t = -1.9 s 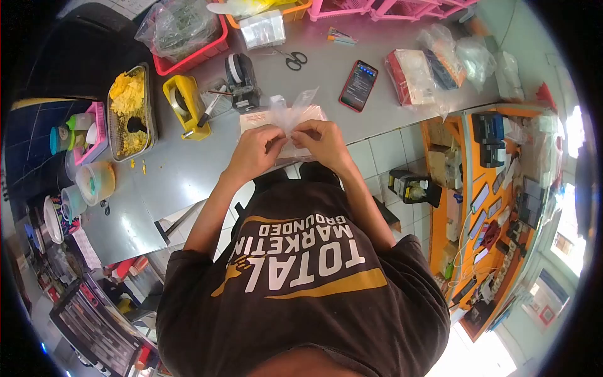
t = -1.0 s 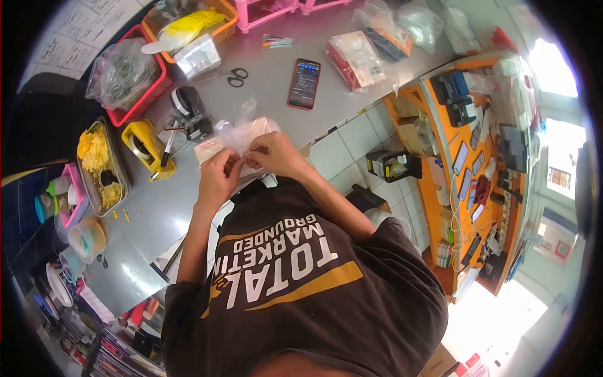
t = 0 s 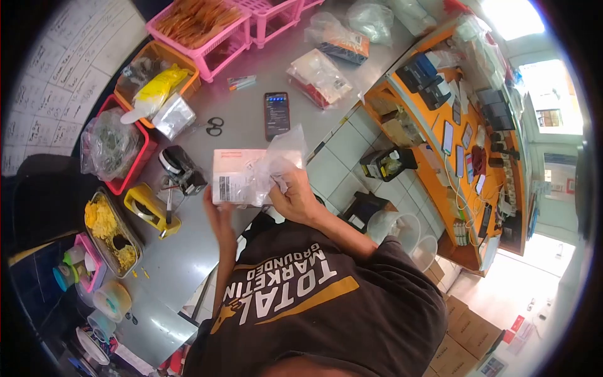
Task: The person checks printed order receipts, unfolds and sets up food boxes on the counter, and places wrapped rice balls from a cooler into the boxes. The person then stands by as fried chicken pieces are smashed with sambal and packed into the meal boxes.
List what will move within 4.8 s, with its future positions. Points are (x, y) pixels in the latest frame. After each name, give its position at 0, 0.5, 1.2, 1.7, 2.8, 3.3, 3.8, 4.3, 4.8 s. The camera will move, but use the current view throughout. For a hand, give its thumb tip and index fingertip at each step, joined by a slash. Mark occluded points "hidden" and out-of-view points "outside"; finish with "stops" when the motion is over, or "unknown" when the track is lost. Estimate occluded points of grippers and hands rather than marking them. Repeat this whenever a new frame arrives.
food box in clear plastic bag: (256, 176) (349, 87) (373, 67) (373, 67) hidden hidden hidden hidden hidden
printed order receipt: hidden (469, 80) (459, 84) (472, 98) outside outside outside outside outside
left hand: (219, 202)/(206, 189) (323, 84)/(312, 83) (436, 100)/(441, 93) (433, 101)/(441, 93) outside outside outside outside outside
right hand: (268, 182)/(266, 169) (352, 76)/(354, 74) (447, 84)/(449, 88) (467, 115)/(466, 111) outside outside outside outside outside

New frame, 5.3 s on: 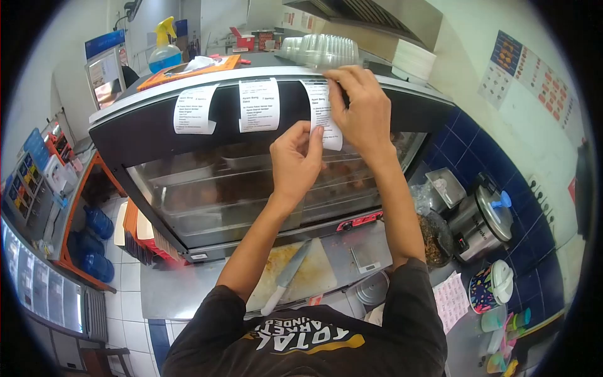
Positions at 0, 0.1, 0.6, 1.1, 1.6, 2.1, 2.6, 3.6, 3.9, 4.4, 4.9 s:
printed order receipt: (322, 113) (323, 114) (315, 101) (311, 98) (321, 102) stops
printed order receipt: (259, 105) (259, 105) (259, 105) (259, 105) (236, 108) (171, 123) (175, 127) stops
printed order receipt: (194, 110) (194, 110) (194, 110) (194, 110) (175, 115) (134, 128) (137, 141) (131, 133) hidden hidden hidden
tall stack of red and green food boxes: hidden hidden hidden hidden hidden hidden hidden hidden hidden (419, 328) (439, 329)
left hand: (321, 128)/(325, 132) (324, 127)/(327, 132) (305, 160)/(297, 142) (173, 89)/(181, 71) (148, 109)/(164, 96) (102, 121)/(113, 114) (101, 122)/(112, 117) (91, 191)/(87, 175) (143, 259)/(140, 249) (262, 354)/(264, 351) (315, 363)/(316, 362)
right hand: (332, 84)/(333, 74) (332, 91)/(327, 79) (330, 91)/(321, 81) (328, 87)/(322, 79) (242, 93)/(235, 83) (161, 110)/(148, 89) (134, 165)/(146, 156) (158, 225)/(165, 218) (199, 281)/(203, 274) (375, 366)/(389, 365) (447, 331)/(459, 327)

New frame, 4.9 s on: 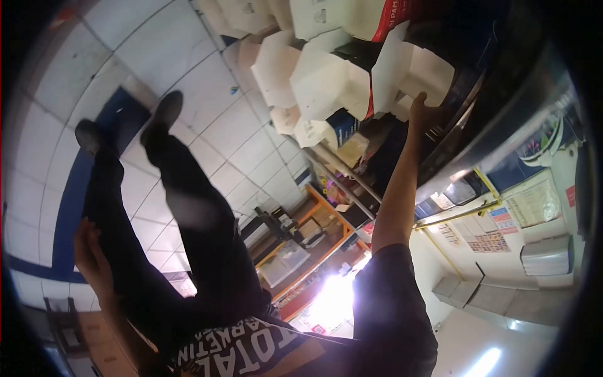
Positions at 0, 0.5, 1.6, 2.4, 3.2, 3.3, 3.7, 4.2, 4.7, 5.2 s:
tall stack of red and green food boxes: (413, 77) (410, 87) (401, 114) (428, 346) hidden hidden hidden hidden hidden hidden
left hand: (88, 234)/(87, 220) (107, 199)/(109, 188) (284, 48)/(284, 42) outside/(441, 356) unknown
right hand: (425, 92)/(450, 106) (438, 95)/(445, 101) (404, 153)/(420, 141) (431, 332)/(457, 329) unknown

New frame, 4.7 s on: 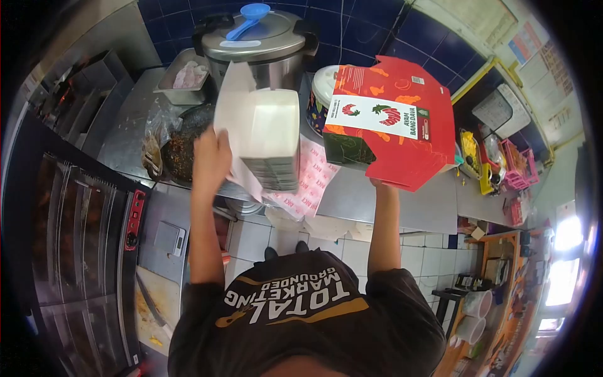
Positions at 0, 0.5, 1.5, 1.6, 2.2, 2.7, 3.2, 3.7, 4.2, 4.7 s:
tall stack of red and green food boxes: (266, 139) (243, 137) (254, 148) stops
red and green food box: hidden hidden hidden hidden hidden hidden hidden hidden (439, 248) (412, 191)
red and green food box: (388, 123) (361, 159) (322, 166) (314, 168) (260, 158) (339, 177) (398, 212) (453, 239) (448, 253) (474, 233)
left hand: (221, 131)/(221, 126) (205, 116)/(194, 108) (299, 185)/(291, 160) (291, 182)/(281, 160) (231, 194)/(225, 176) (309, 206)/(299, 178) (360, 228)/(361, 202) (428, 241)/(430, 227) (431, 244)/(435, 236) (402, 196)/(398, 192)
right hand: (379, 148)/(378, 142) (344, 180)/(343, 175) (328, 190)/(329, 181) (343, 188)/(338, 181) (340, 172)/(347, 168) (315, 215)/(312, 206) (373, 231)/(372, 228) (439, 249)/(437, 245) (439, 250)/(437, 245) (469, 234)/(470, 228)

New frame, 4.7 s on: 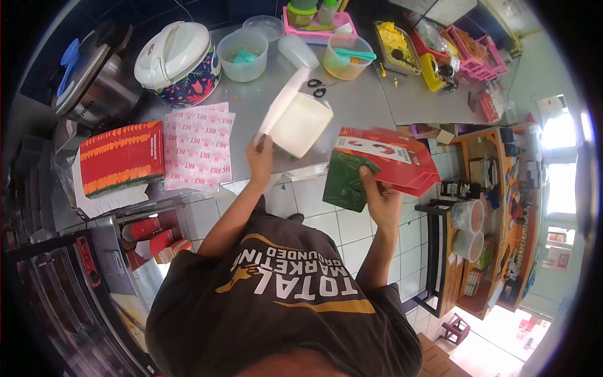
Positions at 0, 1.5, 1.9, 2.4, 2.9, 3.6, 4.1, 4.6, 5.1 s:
tall stack of red and green food boxes: (120, 160) (120, 160) (120, 160) (120, 160) (120, 160) (120, 160) (121, 161) (79, 177) (97, 304)
red and green food box: (297, 121) (295, 106) stops
red and green food box: (377, 168) (305, 145) (262, 187) (219, 187) (193, 140) (221, 126) stops
red and green food box: hidden hidden hidden (189, 224) (136, 178) (132, 182) (189, 148) stops
left hand: (269, 137)/(267, 132) (237, 159)/(225, 155) (235, 225)/(211, 195) (183, 243)/(168, 222) (136, 212)/(119, 206) (103, 219)/(104, 217) (111, 197)/(120, 194) (72, 268)/(59, 258) (134, 367)/(121, 370)
right hand: (368, 170)/(369, 159) (269, 158)/(270, 148) (246, 218)/(232, 202) (194, 231)/(189, 221) (189, 182)/(191, 180) (102, 182)/(105, 169) (139, 128)/(161, 123) (115, 178)/(119, 178) (119, 290)/(124, 291)

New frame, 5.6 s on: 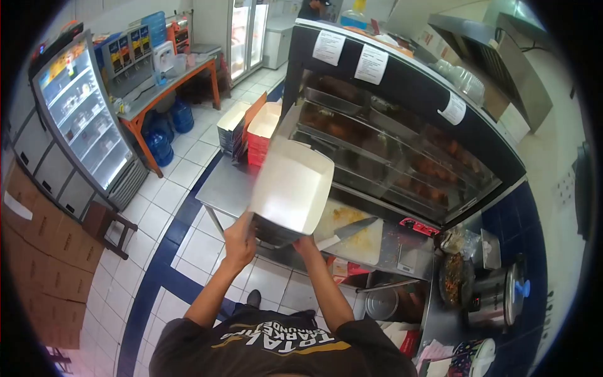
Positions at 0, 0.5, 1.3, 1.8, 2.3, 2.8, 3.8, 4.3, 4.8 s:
tall stack of red and green food boxes: (290, 191) (264, 175) (268, 170) (291, 190) (271, 185) (252, 185) (211, 65) (264, 87) (275, 103)
red and green food box: hidden hidden (271, 167) (300, 144) (482, 312) (461, 305) hidden hidden hidden
left hand: (250, 225)/(255, 206) (251, 218)/(246, 189) (255, 203)/(245, 179) (252, 193)/(245, 180) (245, 190)/(233, 188) (202, 188)/(198, 185) (207, 30)/(208, 32) (273, 63)/(280, 64) (279, 74)/(285, 78)
right hand: (302, 212)/(293, 209) (261, 178)/(266, 183) (250, 190)/(251, 186) (329, 174)/(325, 184) (475, 318)/(472, 320) (350, 252)/(350, 246) (216, 90)/(216, 93) (250, 91)/(251, 98) (213, 109)/(217, 112)

